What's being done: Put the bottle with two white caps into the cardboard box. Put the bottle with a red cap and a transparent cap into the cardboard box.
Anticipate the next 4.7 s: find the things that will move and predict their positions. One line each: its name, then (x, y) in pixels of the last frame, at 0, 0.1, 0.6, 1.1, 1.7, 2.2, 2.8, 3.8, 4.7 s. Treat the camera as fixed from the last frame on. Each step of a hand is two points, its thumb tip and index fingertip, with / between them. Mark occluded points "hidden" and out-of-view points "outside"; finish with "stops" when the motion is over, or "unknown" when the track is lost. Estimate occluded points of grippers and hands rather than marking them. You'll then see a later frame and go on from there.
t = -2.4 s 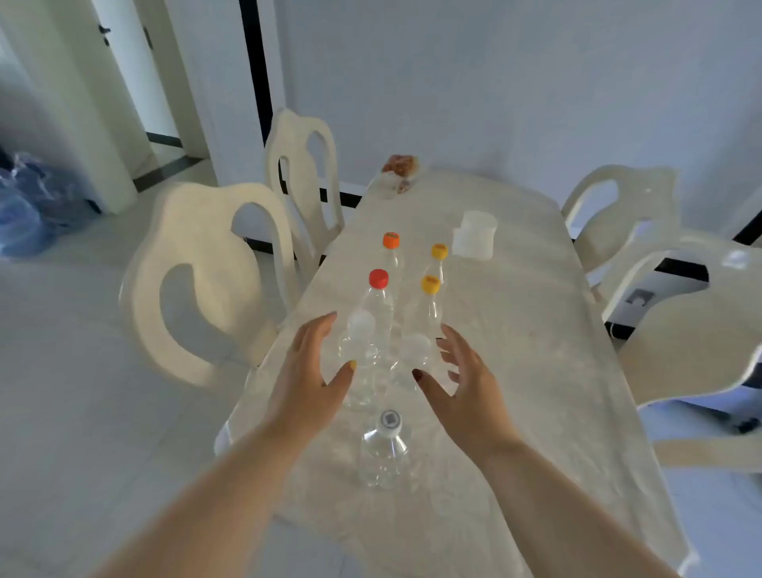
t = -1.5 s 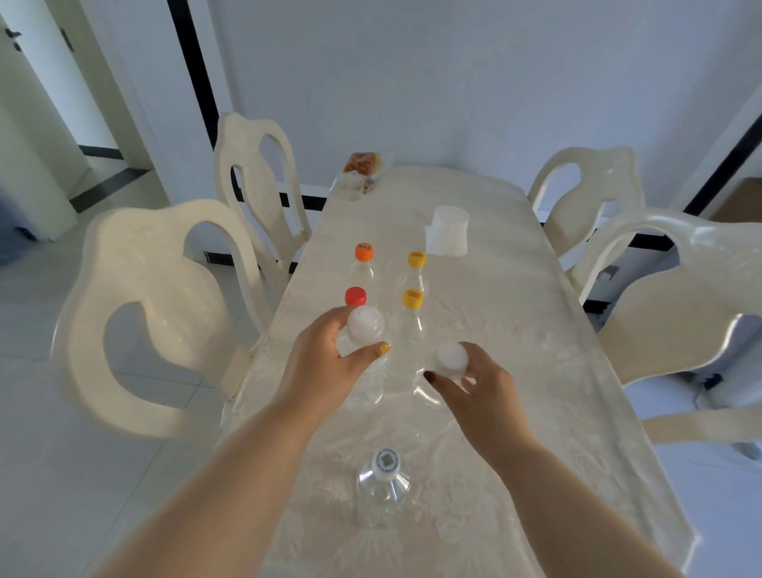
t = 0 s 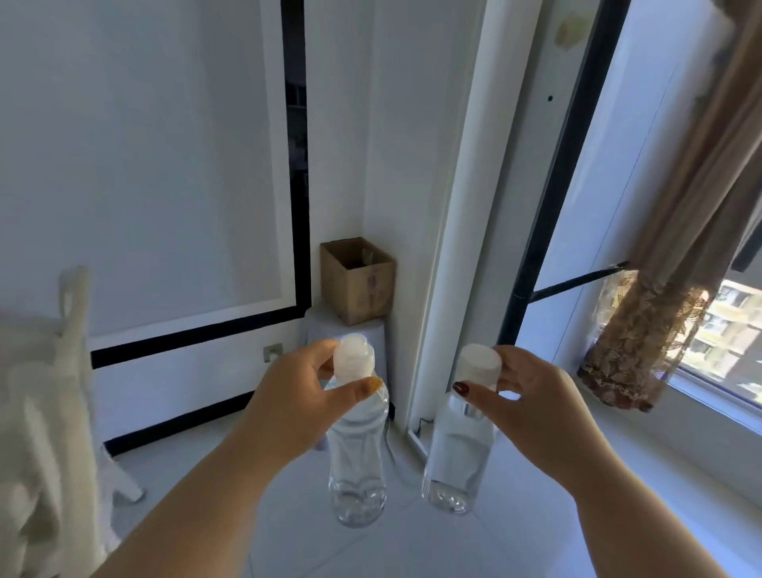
contoured clear bottle with frosted white cap: (356, 439) (368, 368) (381, 233) (356, 195) (345, 245) (340, 258) stops
square clear bottle with white cap: (461, 437) (454, 368) (420, 235) (377, 203) (359, 251) (357, 264) (356, 262) (366, 199) hidden
left hand: (380, 383)/(366, 354) (389, 332)/(376, 311) (389, 215)/(380, 206) (361, 185)/(355, 180) (350, 241)/(345, 237) (339, 254)/(337, 252) (339, 254)/(335, 248) (340, 184)/(323, 170) (364, 267)/(342, 216)
right hand: (455, 392)/(469, 373) (449, 336)/(461, 320) (416, 218)/(419, 210) (375, 192)/(377, 187) (359, 244)/(358, 243) (361, 258)/(356, 255) (360, 256)/(356, 248) (372, 190)/(378, 171) (421, 248)/(420, 201)

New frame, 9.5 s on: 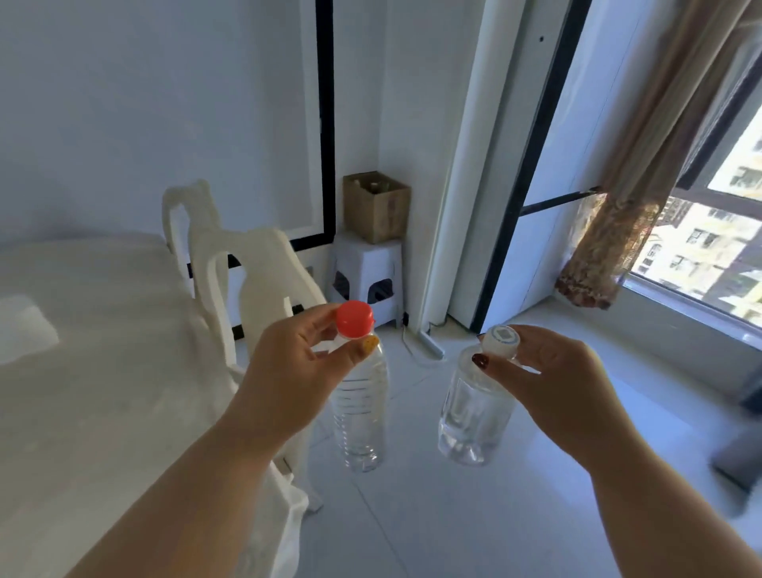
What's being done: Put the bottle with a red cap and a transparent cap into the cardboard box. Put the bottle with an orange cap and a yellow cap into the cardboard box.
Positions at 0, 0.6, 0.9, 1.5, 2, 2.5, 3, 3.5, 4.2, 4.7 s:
ribbed clear bottle with red cap: (358, 393) (431, 199) (426, 164) (397, 129) (378, 141) (371, 190) (369, 197) (370, 187) stops
wide clear bottle with transparent cap: (480, 399) (489, 216) (466, 178) (420, 134) (391, 154) (381, 195) (383, 200) (383, 189) stops
left hand: (375, 344)/(374, 322) (441, 174)/(438, 171) (432, 147)/(428, 142) (397, 119)/(394, 115) (382, 137)/(379, 134) (375, 187)/(372, 183) (368, 193)/(366, 191) (371, 184)/(368, 180) (348, 96)/(351, 98) (377, 85)/(367, 76)
right hand: (477, 360)/(480, 335) (489, 196)/(489, 192) (463, 164)/(464, 160) (418, 128)/(418, 129) (388, 153)/(388, 151) (383, 191)/(382, 192) (386, 195)/(383, 198) (382, 186)/(378, 184) (392, 98)/(385, 95) (411, 87)/(407, 79)

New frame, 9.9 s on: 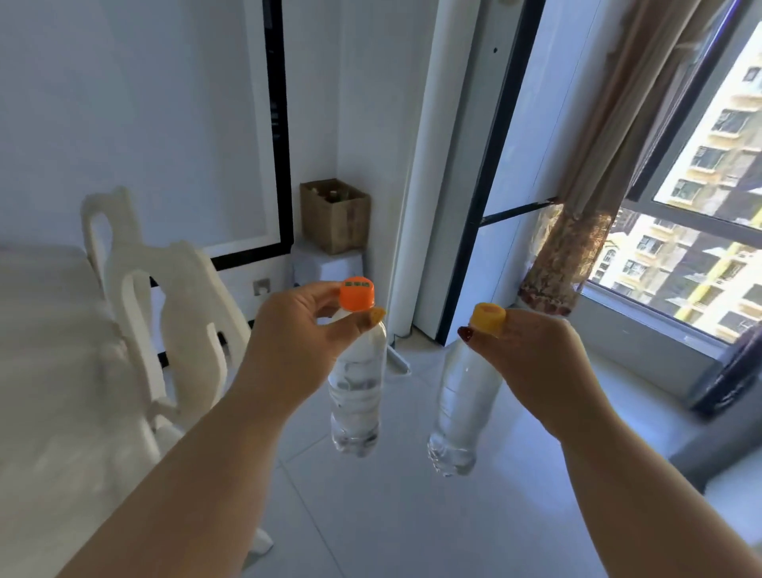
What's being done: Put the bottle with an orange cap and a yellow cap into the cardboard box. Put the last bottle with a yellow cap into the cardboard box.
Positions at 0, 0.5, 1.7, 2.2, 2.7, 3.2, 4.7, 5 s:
clear bottle with orange cap: (356, 373) (379, 211) (336, 149) (335, 200) (334, 214) (334, 219) (341, 153) hidden
clear bottle with yellow cap: (466, 393) (430, 221) (352, 153) (351, 200) (353, 213) (353, 213) (351, 149) hidden
left hand: (387, 312)/(376, 286) (396, 175)/(390, 171) (340, 135)/(338, 133) (340, 186)/(336, 186) (333, 198)/(333, 201) (332, 204)/(332, 206) (318, 131)/(312, 126) (299, 108)/(304, 111)
right hand: (463, 330)/(492, 354) (427, 186)/(442, 193) (350, 136)/(353, 141) (347, 188)/(349, 188) (352, 200)/(353, 202) (353, 201)/(353, 201) (339, 132)/(337, 123) (339, 111)/(332, 109)

